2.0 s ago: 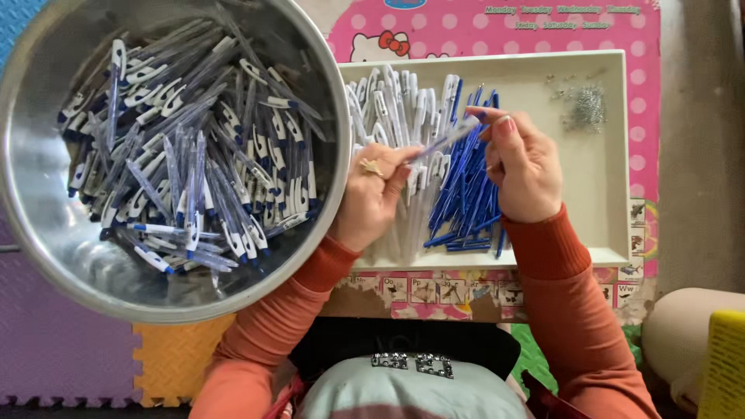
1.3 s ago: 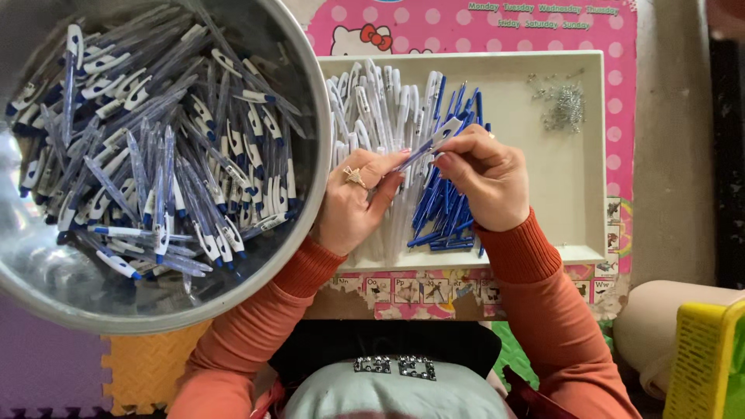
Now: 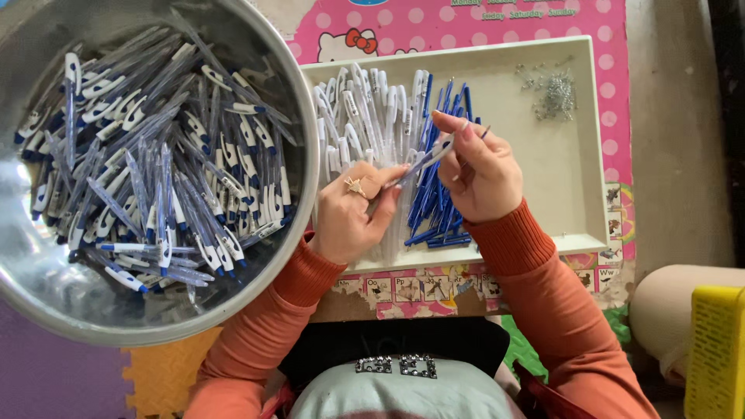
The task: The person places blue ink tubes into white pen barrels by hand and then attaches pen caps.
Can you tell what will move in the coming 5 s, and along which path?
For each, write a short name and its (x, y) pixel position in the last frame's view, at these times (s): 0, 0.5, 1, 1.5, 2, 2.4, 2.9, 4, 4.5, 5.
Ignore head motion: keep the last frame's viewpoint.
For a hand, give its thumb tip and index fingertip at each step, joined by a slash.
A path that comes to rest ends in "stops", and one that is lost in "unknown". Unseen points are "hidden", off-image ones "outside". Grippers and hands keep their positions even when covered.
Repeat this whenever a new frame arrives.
clear pen barrel with white clip: (419, 164) (428, 166) (413, 150) (415, 154) (419, 151) (405, 179) (426, 178) hidden hidden hidden
blue ink tube: (426, 159) (513, 119) (523, 124) (465, 177) (496, 149) (482, 153) (492, 151) (620, 96) (519, 121) hidden
left hand: (397, 188)/(405, 171) (394, 188)/(412, 173) (381, 179)/(395, 164) (381, 175)/(396, 162) (388, 177)/(398, 161) (399, 190)/(391, 177) (394, 205)/(391, 197) (405, 200)/(417, 185) (172, 286)/(170, 276) (307, 287)/(325, 270)
right hand: (466, 130)/(441, 117) (577, 85)/(542, 84) (624, 66)/(580, 69) (467, 133)/(467, 152) (453, 145)/(447, 138) (442, 165)/(431, 153) (457, 169)/(445, 156) (590, 88)/(585, 84) (487, 115)/(484, 111) (366, 212)/(354, 187)

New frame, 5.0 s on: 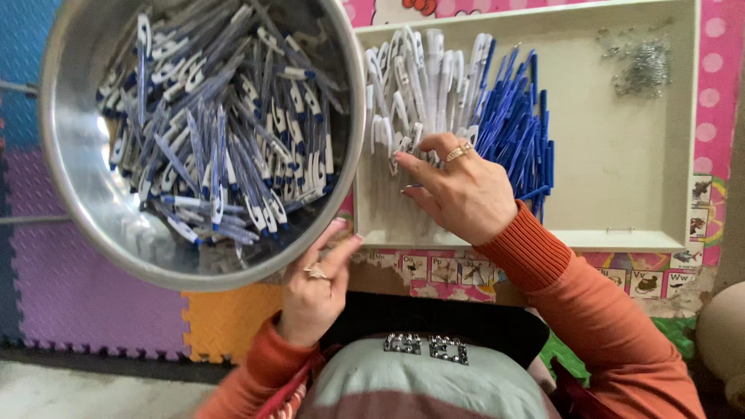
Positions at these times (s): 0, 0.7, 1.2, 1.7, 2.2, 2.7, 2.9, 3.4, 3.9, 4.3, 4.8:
blue ink tube: hidden hidden hidden (584, 88) (576, 88) (585, 87) (618, 88) (589, 117) (561, 146) hidden hidden
clear pen barrel with white clip: (289, 72) (289, 72) (289, 72) (289, 72) (289, 72) (289, 72) (289, 72) (289, 72) (286, 68) (382, 189) (443, 231)
blue ink tube: hidden hidden hidden hidden hidden hidden hidden hidden (297, 65) (388, 184) (445, 231)
left hand: (344, 254)/(362, 239) (345, 226)/(347, 206) (371, 247)/(367, 241) (414, 218)/(407, 200) (454, 151)/(439, 92) (464, 153)/(447, 90) (463, 170)/(441, 105) (269, 132)/(274, 114) (295, 73)/(286, 63) (379, 213)/(392, 186) (450, 242)/(454, 218)
right hand: (408, 185)/(398, 158) (449, 144)/(443, 129) (486, 115)/(490, 104) (555, 78)/(551, 74) (547, 82)/(546, 77) (555, 79)/(550, 74) (591, 81)/(587, 89) (570, 102)/(569, 134) (531, 148)/(559, 180) (532, 126)/(522, 140) (488, 157)/(492, 137)

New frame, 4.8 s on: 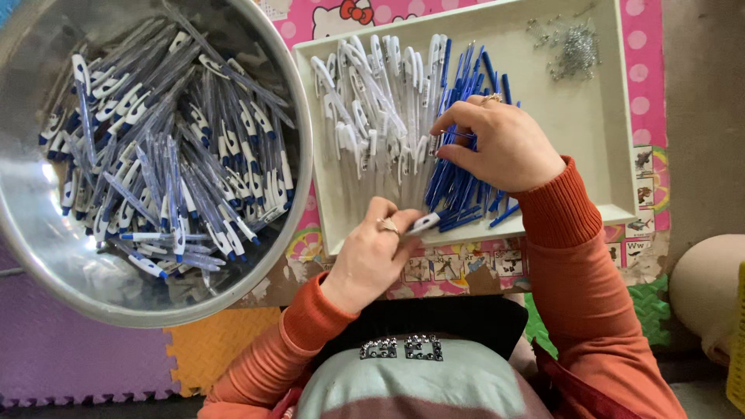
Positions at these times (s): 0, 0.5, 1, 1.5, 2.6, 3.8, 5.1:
clear pen barrel with white clip: (410, 230) (392, 154) (409, 124) (410, 127) (406, 139) (424, 148) (416, 149)
blue ink tube: (410, 230) (392, 154) (409, 124) (411, 127) (406, 139) (425, 148) (422, 145)
left hand: (417, 241)/(416, 217) (385, 173)/(398, 131) (398, 146)/(405, 119) (405, 149)/(399, 117) (406, 156)/(400, 129) (405, 168)/(420, 146) (416, 162)/(413, 144)
right hand: (441, 154)/(443, 134) (460, 113)/(449, 106) (429, 130)/(426, 123) (421, 136)/(418, 127) (420, 145)/(415, 141) (470, 103)/(443, 110) (459, 111)/(447, 115)

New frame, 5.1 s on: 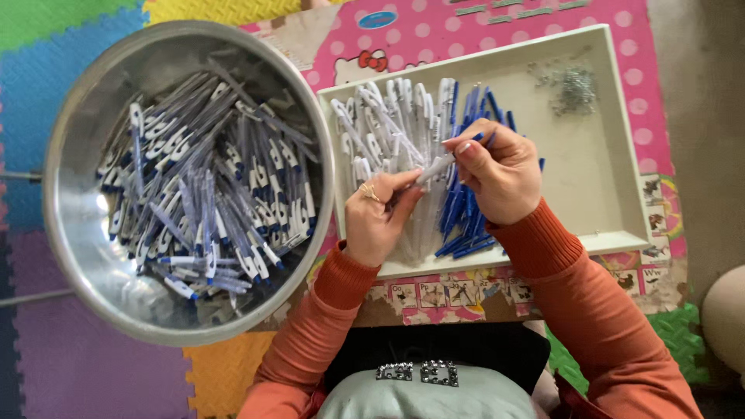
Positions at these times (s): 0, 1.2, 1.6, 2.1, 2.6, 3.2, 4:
clear pen barrel with white clip: (424, 177) (434, 156) (419, 175) (424, 168) (421, 166) (413, 176) (400, 114)
blue ink tube: (428, 173) (433, 156) (421, 173) (498, 125) (469, 195) (465, 144) (449, 147)
left hand: (423, 189)/(421, 172) (396, 184)/(392, 168) (388, 205)/(370, 200) (378, 202)/(373, 199) (384, 201)/(380, 201) (378, 204)/(372, 206) (413, 193)/(433, 183)
right hand: (461, 143)/(451, 147) (482, 121)/(469, 123) (465, 132)/(450, 131) (537, 89)/(528, 83) (466, 152)/(450, 146) (462, 153)/(447, 152) (453, 159)/(455, 147)

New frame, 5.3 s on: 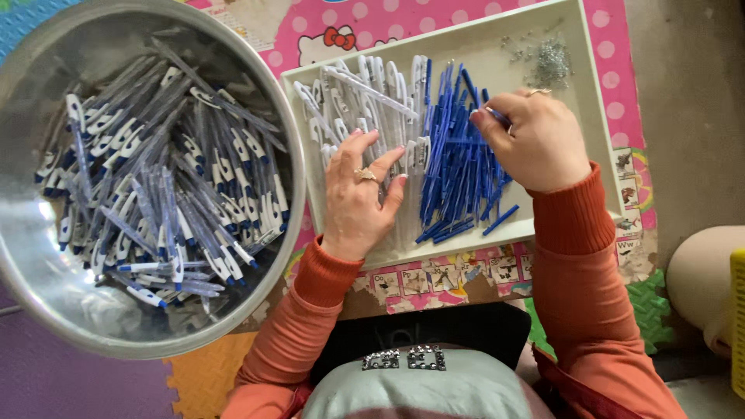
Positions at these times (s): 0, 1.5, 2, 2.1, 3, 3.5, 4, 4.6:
steel bowl of pens: (142, 178) (142, 178) (142, 178) (142, 178) (142, 178) (154, 188) (151, 202) (123, 188)
white rectangular tray: (448, 137) (448, 137) (448, 137) (448, 137) (448, 137) (444, 161) (441, 170) (441, 173)
left hand: (403, 177)/(402, 151) (407, 226)/(394, 184) (419, 189)/(396, 137) (417, 189)/(389, 133) (289, 296)/(261, 261) (242, 313)/(255, 308) (247, 321)/(256, 316) (230, 290)/(237, 297)
right hand: (477, 118)/(482, 119) (529, 173)/(534, 170) (606, 160)/(608, 154) (604, 158)/(606, 153) (596, 156)/(612, 131) (573, 180)/(590, 151) (567, 190)/(580, 164) (566, 189)/(579, 165)

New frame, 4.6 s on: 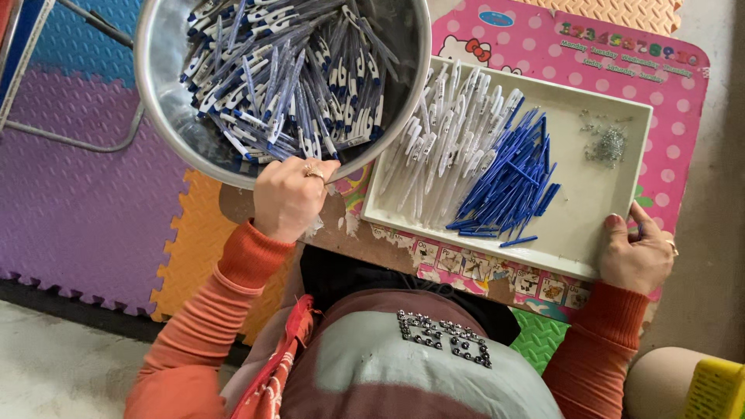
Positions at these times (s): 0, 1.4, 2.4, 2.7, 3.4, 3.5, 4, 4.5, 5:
clear pen barrel with white clip: hidden (335, 79) (472, 174) (479, 179) (468, 191) (472, 189) (460, 192) (482, 208) (472, 196)
blue ink tube: hidden (335, 79) (472, 174) (479, 179) (468, 191) (472, 189) (477, 199) (482, 208) (491, 193)
left hand: (327, 165)/(329, 175) (317, 83)/(305, 74) (464, 202)/(465, 177) (467, 202)/(473, 176) (460, 204)/(470, 183) (462, 203)/(472, 183) (456, 200)/(467, 176) (460, 217)/(478, 203) (448, 206)/(467, 195)
right hand: (614, 217)/(632, 202) (671, 229)/(664, 220) (483, 183)/(484, 170) (487, 189)/(490, 181) (487, 194)/(489, 187) (488, 194)/(490, 186) (492, 196)/(491, 180) (575, 190)/(541, 173) (524, 185)/(512, 179)

